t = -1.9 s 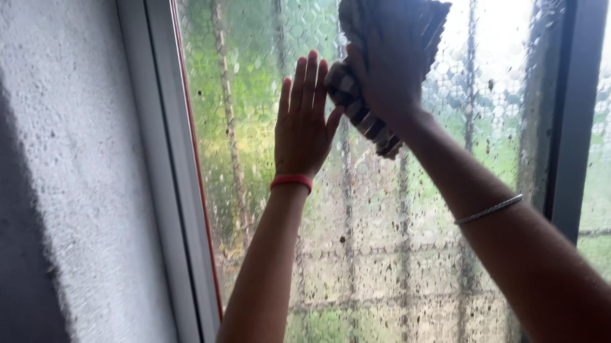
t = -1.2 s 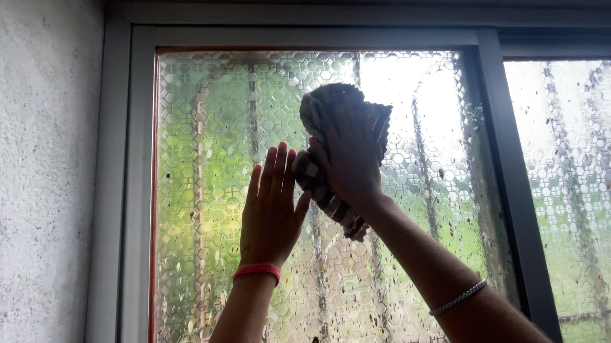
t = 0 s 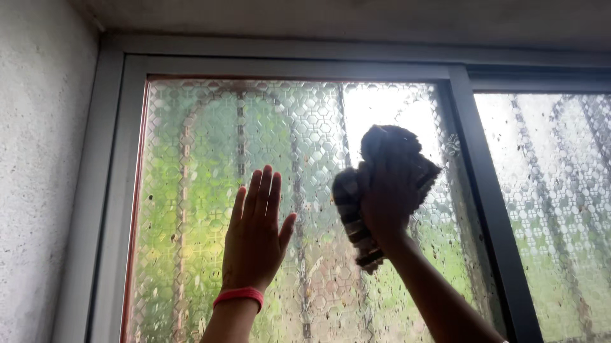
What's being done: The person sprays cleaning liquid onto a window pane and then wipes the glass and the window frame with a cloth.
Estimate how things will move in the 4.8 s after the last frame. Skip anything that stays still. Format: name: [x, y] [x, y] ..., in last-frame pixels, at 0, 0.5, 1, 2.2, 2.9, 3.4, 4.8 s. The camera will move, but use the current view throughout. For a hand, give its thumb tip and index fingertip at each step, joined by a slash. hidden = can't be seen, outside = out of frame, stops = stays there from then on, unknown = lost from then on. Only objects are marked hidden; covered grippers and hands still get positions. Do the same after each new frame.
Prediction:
striped brown and white cloth: [384, 191] [367, 209] [420, 217] [410, 145] [215, 149] [161, 163] [291, 227]
left hand: [294, 217]/[274, 175] [295, 225]/[275, 182] [286, 230]/[267, 189] [337, 177]/[319, 138] [181, 207]/[153, 163] [113, 242]/[83, 190] [251, 310]/[221, 251]
right hand: [319, 172]/[330, 143] [340, 205]/[340, 167] [361, 199]/[372, 165] [384, 135]/[388, 112] [181, 140]/[188, 102] [110, 174]/[97, 132] [250, 231]/[251, 182]

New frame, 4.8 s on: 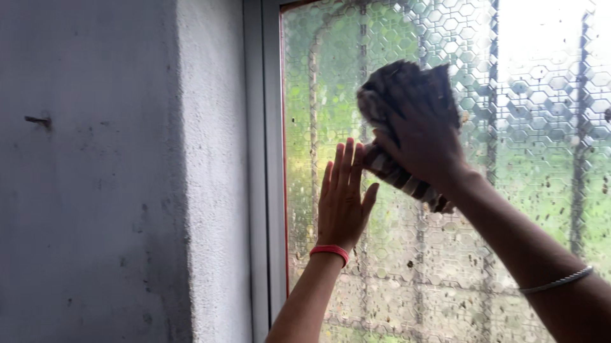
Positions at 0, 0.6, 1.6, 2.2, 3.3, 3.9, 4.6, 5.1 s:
striped brown and white cloth: [409, 129] [597, 137] [480, 37] [598, 110] [408, 240] [528, 269] [308, 268] [421, 265]
left hand: [377, 183]/[358, 144] [431, 190]/[415, 150] [467, 59]/[454, 26] [562, 143]/[557, 100] [378, 295]/[365, 251] [462, 320]/[456, 271] [315, 305]/[295, 262] [408, 318]/[393, 269]
right hand: [377, 132]/[378, 94] [540, 130]/[560, 119] [455, 32]/[453, 1] [555, 106]/[571, 63] [373, 244]/[376, 206] [477, 255]/[512, 228] [291, 286]/[285, 243] [392, 273]/[384, 236]

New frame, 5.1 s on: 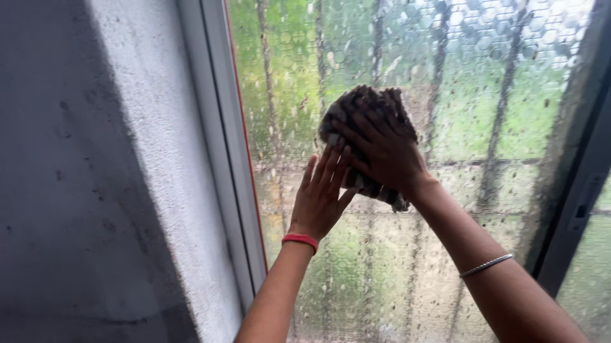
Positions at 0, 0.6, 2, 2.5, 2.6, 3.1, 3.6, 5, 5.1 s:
striped brown and white cloth: [370, 143] [506, 180] [327, 260] [294, 239] [283, 243] [265, 298] [276, 317] [387, 338] [395, 324]
left hand: [356, 189]/[345, 150] [469, 204]/[474, 175] [312, 293]/[305, 270] [281, 285]/[271, 258] [266, 283]/[257, 258] [243, 338]/[238, 310] outside/[248, 334] outside outside
right hand: [344, 153]/[337, 119] [469, 179]/[486, 144] [313, 279]/[294, 253] [284, 257]/[259, 239] [273, 262]/[247, 242] [253, 314]/[227, 292] [268, 331]/[240, 317] outside/[363, 340] outside/[370, 332]

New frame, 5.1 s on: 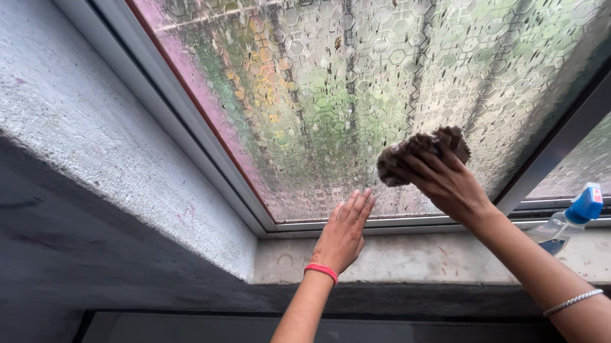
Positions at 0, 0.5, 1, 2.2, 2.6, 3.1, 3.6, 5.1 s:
striped brown and white cloth: [424, 156] [474, 146] [513, 136] [346, 224] [299, 218] [333, 221] [452, 214] [442, 227]
left hand: [358, 233]/[372, 198] [386, 218]/[407, 184] [405, 210]/[428, 179] [316, 258]/[318, 225] [293, 258]/[291, 237] [315, 257]/[317, 229] [353, 240]/[359, 212] [355, 241]/[354, 210]
right hand: [425, 184]/[392, 169] [455, 175]/[435, 151] [486, 164]/[490, 122] [337, 217]/[353, 211] [289, 234]/[285, 210] [347, 237]/[323, 225] [460, 231]/[431, 217] [441, 222]/[429, 210]

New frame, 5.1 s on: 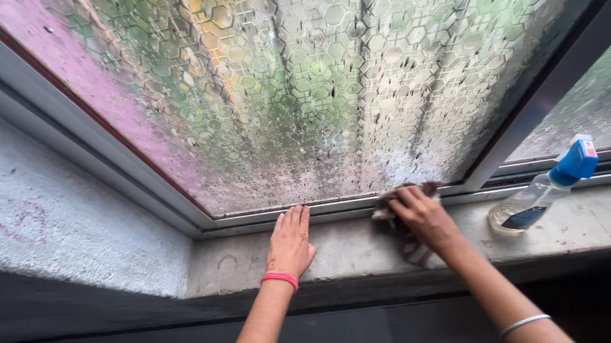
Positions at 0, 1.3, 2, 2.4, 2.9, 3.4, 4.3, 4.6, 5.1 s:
striped brown and white cloth: [409, 215] [414, 225] [256, 243] [246, 240] [304, 229] [350, 227] [459, 213] [398, 203] [450, 210]
left hand: [309, 243]/[306, 205] [303, 245]/[310, 207] [209, 260]/[203, 229] [211, 267]/[210, 234] [256, 248]/[259, 215] [304, 239]/[313, 209] [354, 219]/[357, 199] stops
right hand: [407, 209]/[393, 197] [410, 217]/[397, 208] [242, 246]/[238, 234] [240, 244]/[230, 237] [304, 228]/[292, 217] [340, 219]/[332, 207] [451, 198]/[442, 190] [391, 205]/[385, 199] [441, 196]/[437, 191]

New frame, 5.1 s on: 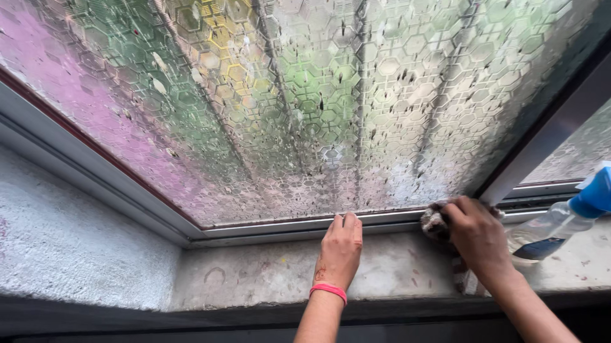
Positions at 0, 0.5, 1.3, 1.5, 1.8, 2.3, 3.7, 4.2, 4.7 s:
striped brown and white cloth: [458, 233] [400, 239] [284, 243] [265, 247] [225, 248] [194, 250] hidden hidden hidden
left hand: [351, 235]/[354, 218] [336, 238]/[339, 219] [228, 259]/[230, 230] [204, 262]/[205, 234] [197, 265]/[195, 239] [172, 253]/[173, 230] unknown
right hand: [449, 216]/[444, 211] [411, 224]/[403, 216] [276, 241]/[273, 237] [251, 244]/[249, 237] [212, 251]/[211, 242] [195, 240]/[181, 225] unknown

